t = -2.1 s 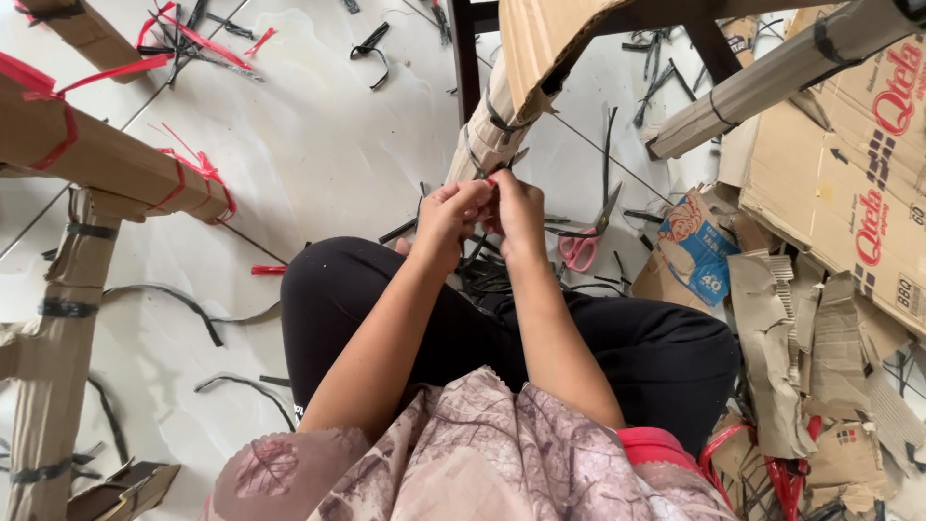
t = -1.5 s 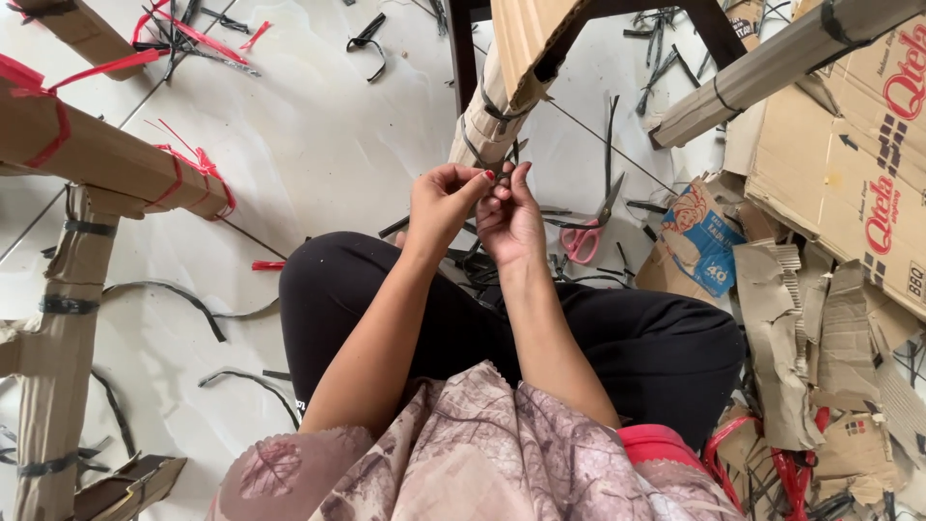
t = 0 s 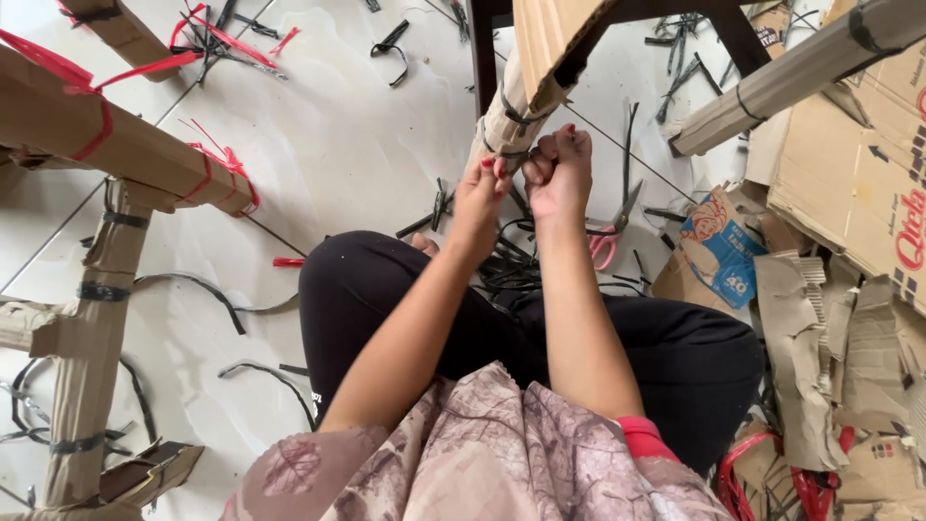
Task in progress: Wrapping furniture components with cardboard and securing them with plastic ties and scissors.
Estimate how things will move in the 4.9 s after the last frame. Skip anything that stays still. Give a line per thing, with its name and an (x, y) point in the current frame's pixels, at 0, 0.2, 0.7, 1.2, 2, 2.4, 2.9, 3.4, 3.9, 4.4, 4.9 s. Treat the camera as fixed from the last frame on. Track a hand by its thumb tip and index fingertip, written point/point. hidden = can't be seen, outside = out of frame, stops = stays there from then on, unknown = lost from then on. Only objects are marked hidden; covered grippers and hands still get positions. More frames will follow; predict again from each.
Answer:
long black plastic tie: (515, 159) (518, 159) (526, 151) (514, 167) (515, 162) (518, 167) (523, 167) (513, 169) (518, 161) (509, 170) (512, 187)
left hand: (485, 152)/(501, 165) (479, 160)/(494, 174) (514, 168)/(521, 182) (513, 181)/(509, 168) (512, 173)/(510, 174) (510, 174)/(505, 181) (515, 183)/(508, 177) (497, 160)/(508, 171) (492, 160)/(509, 185) (515, 198)/(511, 186) (508, 198)/(512, 197)
right hand: (576, 125)/(573, 145) (576, 136)/(569, 161) (578, 159)/(576, 173) (514, 196)/(531, 177) (516, 179)/(521, 176) (525, 180)/(518, 171) (536, 177)/(532, 182) (521, 177)/(515, 186) (547, 147)/(537, 157) (501, 250)/(497, 253) (580, 250)/(584, 255)

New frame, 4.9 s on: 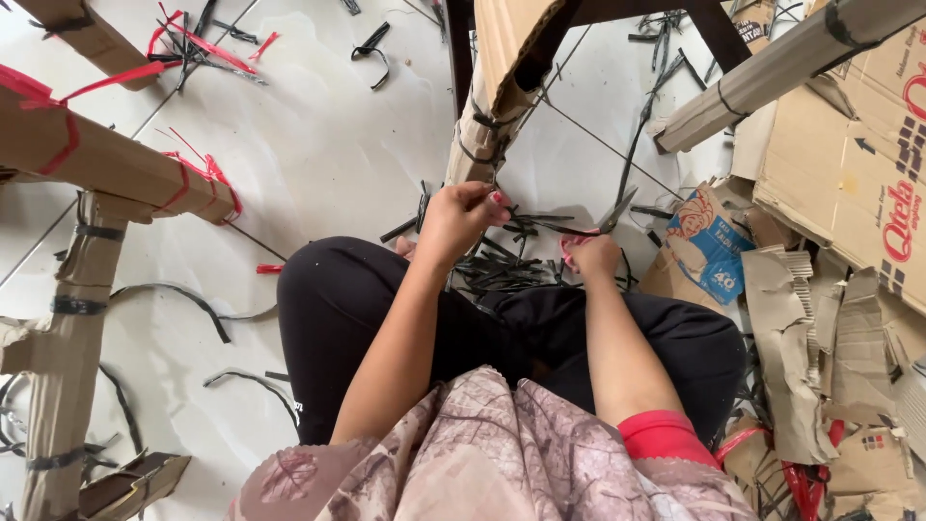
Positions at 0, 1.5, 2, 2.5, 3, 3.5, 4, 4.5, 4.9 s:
pink-handled scissors: (599, 233) (563, 275) (609, 218) (617, 208) (632, 209) (632, 209) (632, 209) (591, 224) (597, 219)
long black plastic tie: (501, 185) (552, 272) (593, 268) (616, 287) (617, 286) (606, 294) (677, 253) stops
knotted black plastic tie scrap: hidden hidden hidden (542, 216) (542, 216) (535, 245) (549, 190) (541, 182) (541, 185)
knotted black plastic tie scrap: hidden hidden hidden hidden (615, 184) (632, 205) stops
left hand: (497, 197)/(501, 195) (498, 244)/(509, 258) (488, 239)/(468, 210) (532, 325)/(524, 331) (518, 336)/(519, 331) (528, 331)/(518, 327) (551, 201)/(564, 195) (547, 206)/(554, 190) (533, 198)/(546, 206)
right hand: (574, 247)/(578, 253) (568, 304)/(578, 306) (584, 249)/(607, 272) (568, 237)/(576, 228) (599, 188)/(602, 179) (530, 217)/(529, 218) (568, 272)/(562, 271) (569, 250)/(588, 249) (566, 245)/(583, 240)

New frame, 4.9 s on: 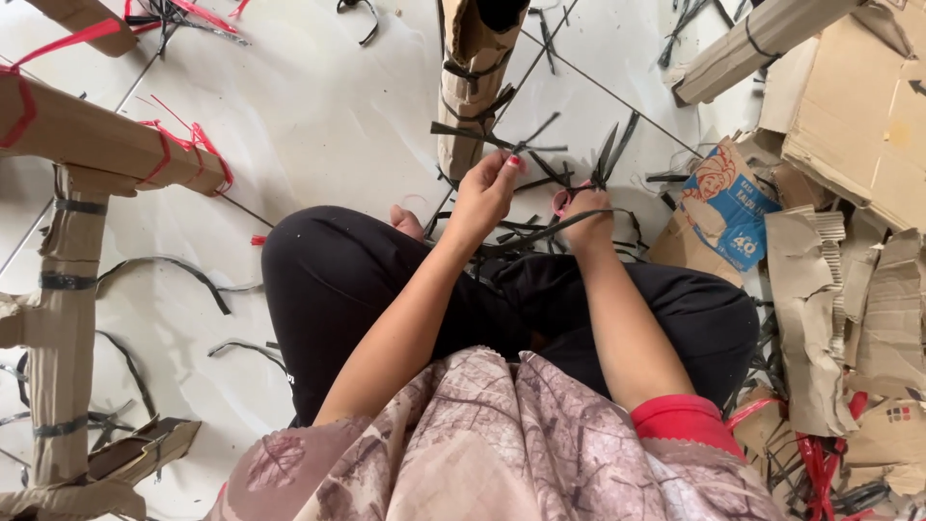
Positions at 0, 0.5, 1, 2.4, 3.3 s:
pink-handled scissors: (593, 181) (587, 192) (581, 237) (585, 193) (600, 162)
long black plastic tie: (557, 227) (557, 227) (557, 227) (595, 171) (614, 130)
knotted black plastic tie scrap: (517, 148) (516, 151) (523, 149) (566, 105) (566, 105)
left hand: (511, 162)/(527, 170) (514, 166)/(525, 181) (510, 170)/(524, 143) (536, 181)/(533, 172) (536, 191)/(545, 193)
right hand: (565, 210)/(584, 203) (579, 217)/(583, 222) (589, 276)/(587, 276) (578, 229)/(577, 237) (542, 197)/(543, 197)

